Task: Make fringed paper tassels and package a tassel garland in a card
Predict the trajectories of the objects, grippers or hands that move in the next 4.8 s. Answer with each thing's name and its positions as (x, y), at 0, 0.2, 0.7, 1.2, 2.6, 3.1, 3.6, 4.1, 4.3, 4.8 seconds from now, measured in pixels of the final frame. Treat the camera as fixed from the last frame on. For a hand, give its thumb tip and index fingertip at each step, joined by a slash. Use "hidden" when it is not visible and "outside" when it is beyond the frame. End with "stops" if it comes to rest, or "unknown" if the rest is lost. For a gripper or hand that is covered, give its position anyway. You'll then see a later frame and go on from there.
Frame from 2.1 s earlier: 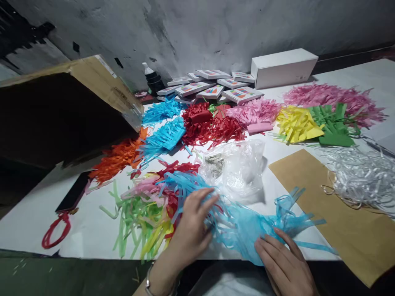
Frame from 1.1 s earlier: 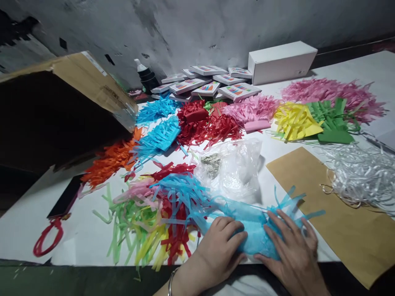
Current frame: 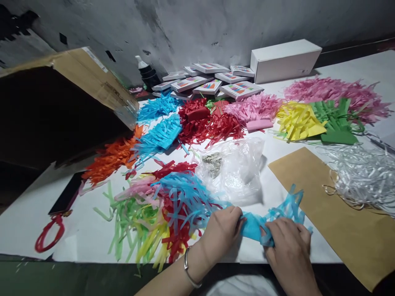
blue fringed tissue paper tassel: (252, 227) (255, 228) (246, 221) (249, 225) (242, 234) stops
left hand: (240, 219)/(239, 221) (239, 220)/(239, 220) (230, 211)/(231, 211) (243, 231)/(247, 231) (232, 228)/(237, 235) (232, 231)/(231, 236) (233, 231)/(235, 232) (238, 234)/(239, 236) (237, 234)/(235, 236) (232, 228)/(235, 232)
right hand: (272, 234)/(264, 228) (279, 229)/(278, 217) (261, 239)/(246, 230) (260, 238)/(251, 231) (255, 235)/(246, 238) (264, 232)/(263, 238) (255, 237)/(248, 237) (250, 231)/(245, 237) (254, 232)/(248, 236) (259, 226)/(254, 232)

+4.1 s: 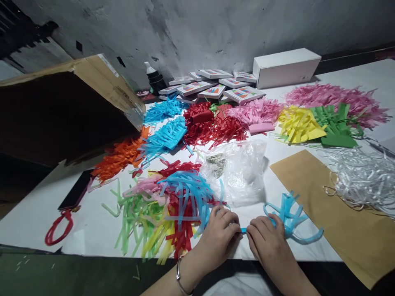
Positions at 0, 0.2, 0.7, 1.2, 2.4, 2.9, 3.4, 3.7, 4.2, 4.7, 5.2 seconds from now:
blue fringed tissue paper tassel: (244, 230) (245, 231) (246, 229) (245, 231) (237, 233) (234, 225) (235, 219) (240, 216) (239, 224) (241, 230) (241, 230)
left hand: (240, 230)/(242, 233) (240, 231)/(237, 233) (234, 225)/(238, 229) (241, 229)/(242, 234) (243, 224)/(242, 225) (232, 214)/(234, 219) (232, 179)/(236, 184) (243, 180)/(241, 185) (241, 195)/(238, 202) (242, 208)/(241, 214) (244, 210)/(241, 216)
right hand: (252, 228)/(247, 234) (256, 229)/(250, 233) (261, 223)/(256, 229) (254, 232)/(247, 233) (248, 228)/(239, 219) (240, 219)/(234, 220) (251, 204)/(248, 211) (255, 200)/(250, 204) (253, 208)/(245, 215) (250, 216)/(253, 231) (251, 215)/(248, 229)

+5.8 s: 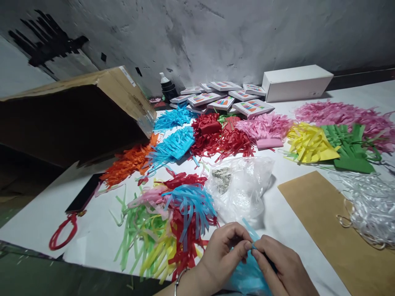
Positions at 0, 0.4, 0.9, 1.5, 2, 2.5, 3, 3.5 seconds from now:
blue fringed tissue paper tassel: (249, 265) (249, 262) (251, 260) (250, 259) (252, 258) (251, 258) (253, 262) (254, 259)
left hand: (253, 243)/(249, 247) (253, 244)/(250, 247) (251, 236)/(246, 242) (252, 236)/(248, 243) (253, 239)/(249, 242) (248, 243)/(252, 248) (248, 250)/(253, 253) (249, 253)/(255, 253)
right hand: (256, 250)/(255, 264) (259, 250)/(255, 260) (259, 251)/(254, 238) (263, 252)/(254, 242) (261, 250)/(255, 246) (262, 249)/(257, 248) (259, 250)/(253, 251) (264, 255)/(259, 258)

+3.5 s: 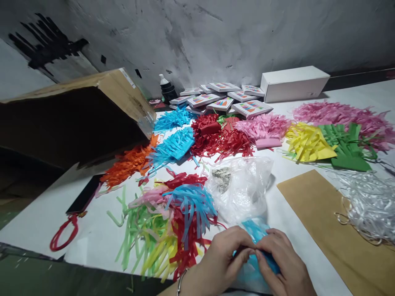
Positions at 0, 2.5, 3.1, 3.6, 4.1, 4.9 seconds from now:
blue fringed tissue paper tassel: (254, 255) (156, 216) stops
folded stack of red fringed paper: (207, 132) (204, 131) (200, 132) (189, 144) (191, 176) (198, 190)
clear plastic bag of metal ties: (239, 188) (239, 188) (239, 188) (238, 185) (251, 186) (251, 186)
left hand: (249, 249)/(255, 250) (203, 122)/(201, 117) (186, 111)/(188, 115) (178, 124)/(178, 132) (191, 161)/(201, 162) (199, 178)/(208, 170)

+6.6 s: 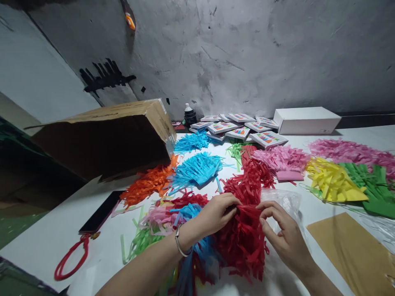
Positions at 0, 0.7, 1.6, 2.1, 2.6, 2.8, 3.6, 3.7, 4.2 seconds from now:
folded stack of red fringed paper: (243, 229) (242, 232) (226, 215) (210, 160) (227, 161) stops
red fringed tissue paper sheet: hidden hidden (287, 214) (311, 234) (346, 261) (358, 291) outside outside outside
left hand: (237, 209)/(244, 212) (241, 213)/(248, 213) (205, 207)/(204, 214) (201, 138)/(200, 141) (322, 259)/(314, 210) (349, 274)/(362, 254) outside outside outside
right hand: (262, 219)/(261, 226) (256, 219)/(252, 220) (312, 198)/(314, 194) unknown

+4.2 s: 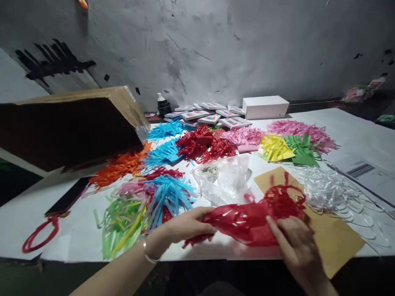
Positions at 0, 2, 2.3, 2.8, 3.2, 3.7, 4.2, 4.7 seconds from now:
red fringed tissue paper sheet: (253, 224) (228, 225) (218, 220) (226, 229) (227, 226) (224, 229) (223, 231) (225, 233)
clear plastic bag of metal ties: (223, 179) (230, 186) (226, 183) stops
left hand: (216, 232)/(221, 225) (228, 248)/(233, 239) (220, 252)/(228, 233) (214, 244)/(222, 244) (215, 219)/(214, 226) (211, 216)/(212, 221) (218, 230)/(221, 231) (214, 225)/(213, 231)
right hand: (286, 233)/(270, 221) (202, 171)/(203, 168) (219, 227)/(217, 233) (246, 243)/(234, 240) (238, 219)/(237, 224) (234, 230)/(230, 226) (231, 232)/(224, 228) (237, 225)/(236, 231)

